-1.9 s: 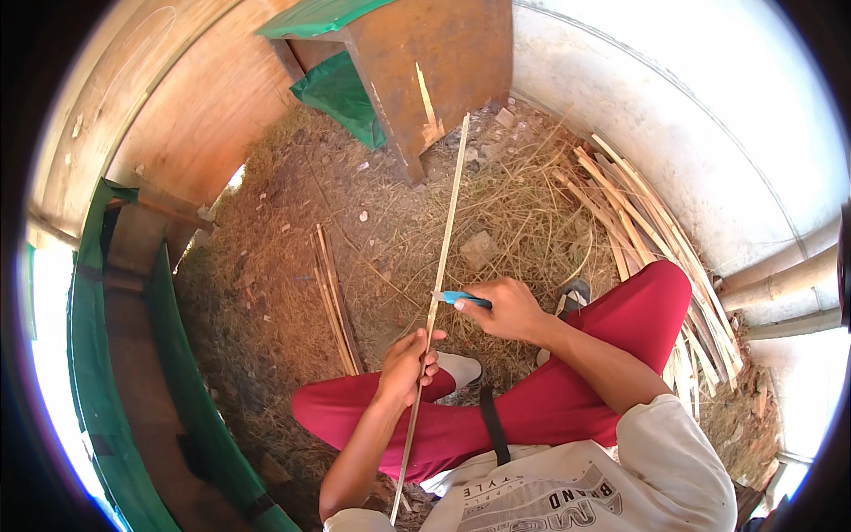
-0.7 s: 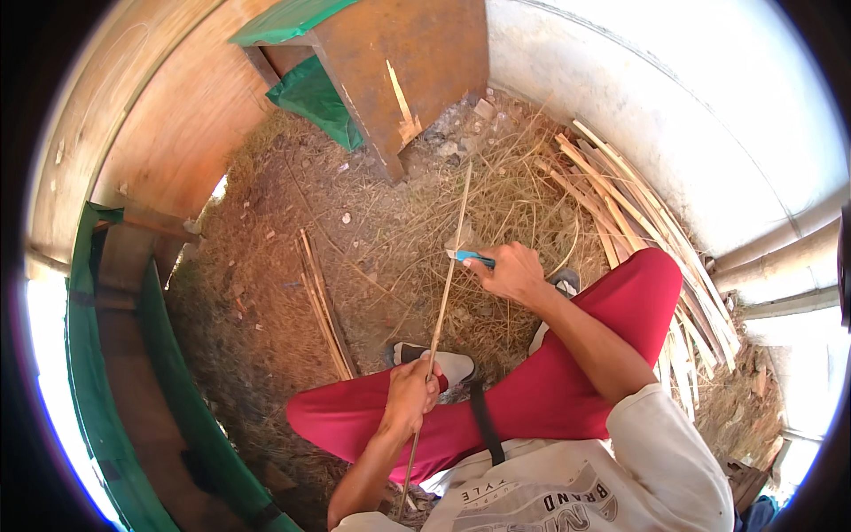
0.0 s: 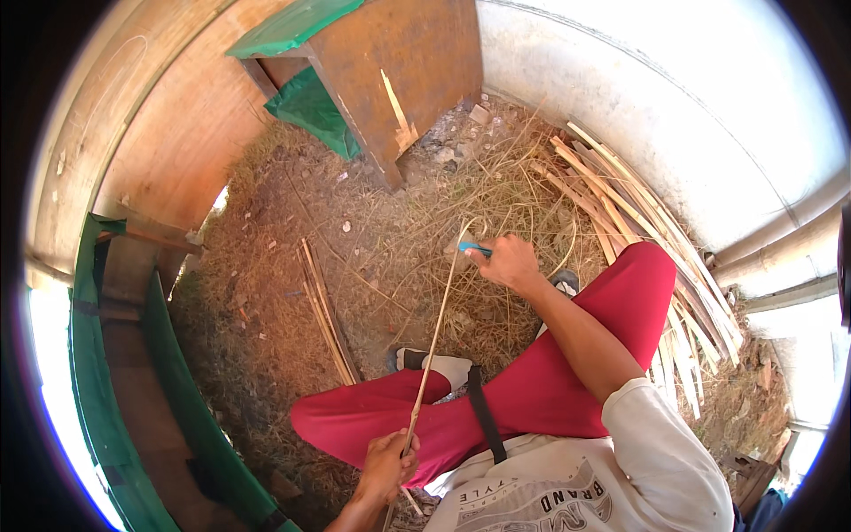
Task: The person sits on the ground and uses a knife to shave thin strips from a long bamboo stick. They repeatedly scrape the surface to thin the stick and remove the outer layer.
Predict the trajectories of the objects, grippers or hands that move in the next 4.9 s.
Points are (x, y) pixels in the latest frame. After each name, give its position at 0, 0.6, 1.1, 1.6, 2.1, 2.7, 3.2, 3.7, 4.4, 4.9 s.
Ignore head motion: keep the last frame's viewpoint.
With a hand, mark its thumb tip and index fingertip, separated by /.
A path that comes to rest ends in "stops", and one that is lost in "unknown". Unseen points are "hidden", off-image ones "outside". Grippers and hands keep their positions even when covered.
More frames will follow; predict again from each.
long bamboo strip: (416, 406) (408, 361) (421, 323) (423, 330) (424, 329) (425, 328) (425, 327) (389, 330) (435, 310) (440, 322)
blue utility knife: (479, 249) (461, 276) (450, 297) (450, 303) (450, 300) (451, 298) (455, 289) (486, 238) (469, 280) (470, 286)
left hand: (406, 432)/(417, 449) (402, 383)/(413, 398) (416, 329)/(426, 345) (418, 344)/(428, 361) (420, 342)/(431, 357) (421, 342)/(431, 358) (426, 347)/(436, 364) (382, 347)/(395, 368) (427, 315)/(439, 333) (436, 326)/(445, 340)
right hand: (474, 249)/(485, 248) (452, 280)/(461, 285) (446, 304)/(453, 293) (444, 310)/(452, 297) (445, 308)/(452, 294) (447, 306)/(453, 290) (459, 283)/(466, 272) (479, 245)/(488, 245) (475, 282)/(477, 281) (476, 283)/(483, 285)

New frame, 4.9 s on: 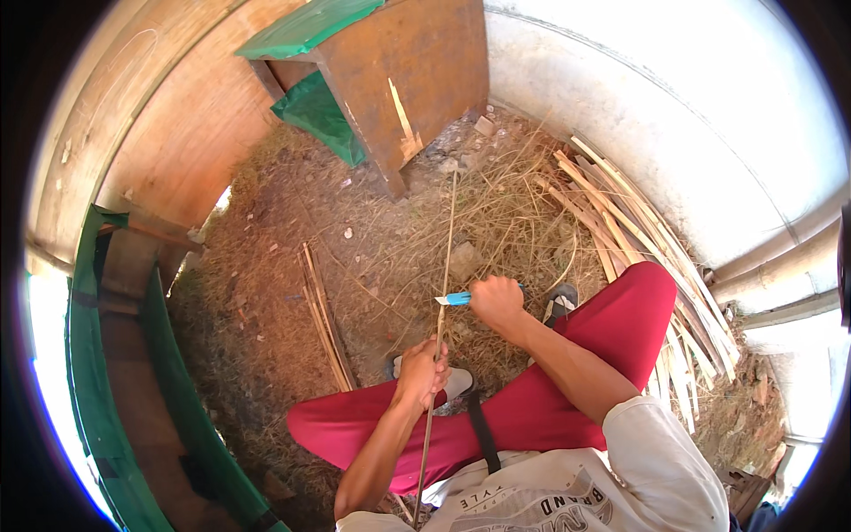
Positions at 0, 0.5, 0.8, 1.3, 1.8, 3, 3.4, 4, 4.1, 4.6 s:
long bamboo strip: (439, 332) (439, 331) (445, 351) (440, 378) (428, 398) (421, 374) (399, 338) (402, 321) stops
blue utility knife: (469, 298) (469, 293) (483, 274) (485, 272) (480, 254) (516, 223) (523, 212) (535, 208) stops
left hand: (435, 337)/(443, 350) (435, 334)/(443, 349) (441, 349)/(449, 364) (435, 382)/(443, 400) (421, 415)/(429, 432) (406, 405)/(410, 422) (346, 355)/(385, 387) (380, 366)/(374, 361) (382, 361)/(369, 353) (377, 362)/(361, 353)
right hand: (475, 295)/(482, 298) (476, 291)/(482, 294) (487, 276)/(493, 280) (494, 270)/(498, 271) (490, 250)/(493, 253) (486, 212)/(490, 220) (498, 195)/(498, 206) (510, 189)/(516, 199) (515, 186)/(516, 197) (506, 193)/(510, 199)

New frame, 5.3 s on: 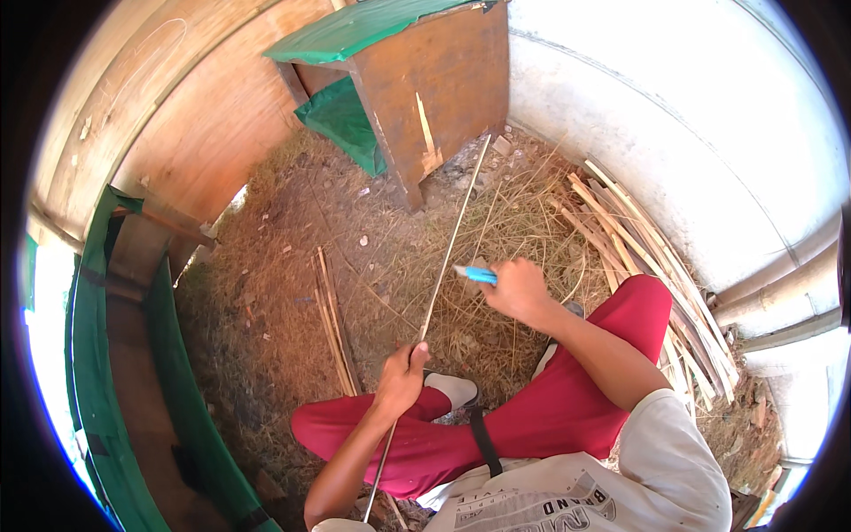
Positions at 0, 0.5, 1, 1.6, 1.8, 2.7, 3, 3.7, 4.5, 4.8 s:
long bamboo strip: (424, 329) (445, 321) (448, 331) (448, 389) (439, 407) (425, 364) (437, 337) (451, 332) (450, 349) (451, 337)
blue utility knife: (488, 277) (474, 294) (475, 287) (505, 262) (510, 263) (496, 263) (474, 301) (477, 297) (497, 261) (499, 250)
left hand: (423, 345)/(420, 357) (444, 324)/(448, 347) (448, 329)/(456, 351) (444, 393)/(446, 420) (431, 422)/(432, 447) (411, 384)/(422, 411) (427, 342)/(441, 372) (448, 332)/(456, 366) (444, 349)/(444, 385) (443, 342)/(443, 379)
right hand: (486, 281)/(494, 280) (483, 297)/(489, 297) (481, 286)/(486, 287) (508, 263)/(510, 265) (512, 263)/(515, 265) (503, 276)/(507, 273) (482, 307)/(484, 304) (484, 298)/(490, 299) (502, 261)/(506, 265) (506, 250)/(510, 254)

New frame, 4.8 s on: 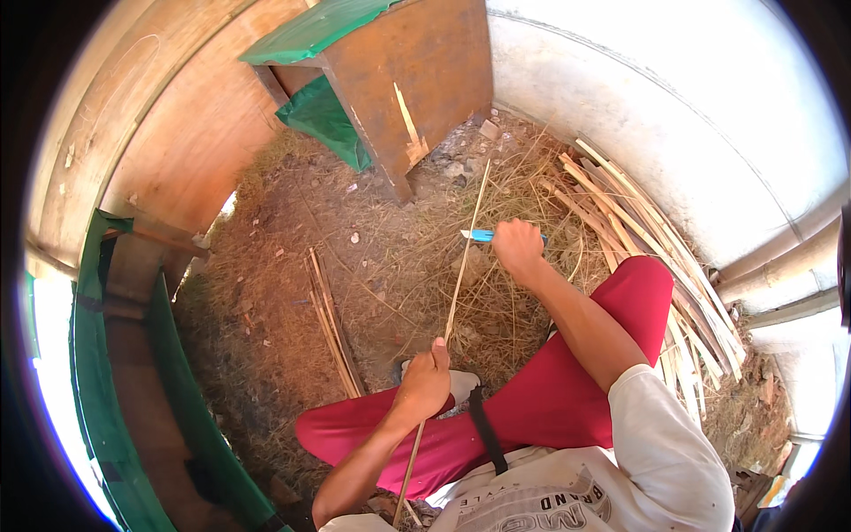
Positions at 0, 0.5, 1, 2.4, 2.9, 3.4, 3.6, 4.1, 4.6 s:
long bamboo strip: (448, 332) (463, 347) (471, 374) (424, 332) (427, 333) (423, 328) (425, 331) (430, 332) (433, 339)
blue utility knife: (495, 237) (506, 225) (527, 196) (467, 298) (454, 310) stops
left hand: (440, 338)/(443, 375) (455, 349)/(462, 387) (460, 385)/(467, 423) (424, 354)/(424, 360) (421, 354)/(421, 357) (414, 350)/(423, 358) (413, 346)/(434, 358) (420, 347)/(442, 366) (425, 348)/(440, 374)
right hand: (502, 236)/(506, 240) (512, 225)/(517, 229) (531, 198)/(533, 199) (454, 307)/(477, 307) (457, 321)/(468, 300) (455, 315)/(457, 297) (453, 319)/(455, 300) (454, 319)/(463, 305) (453, 318)/(465, 305)

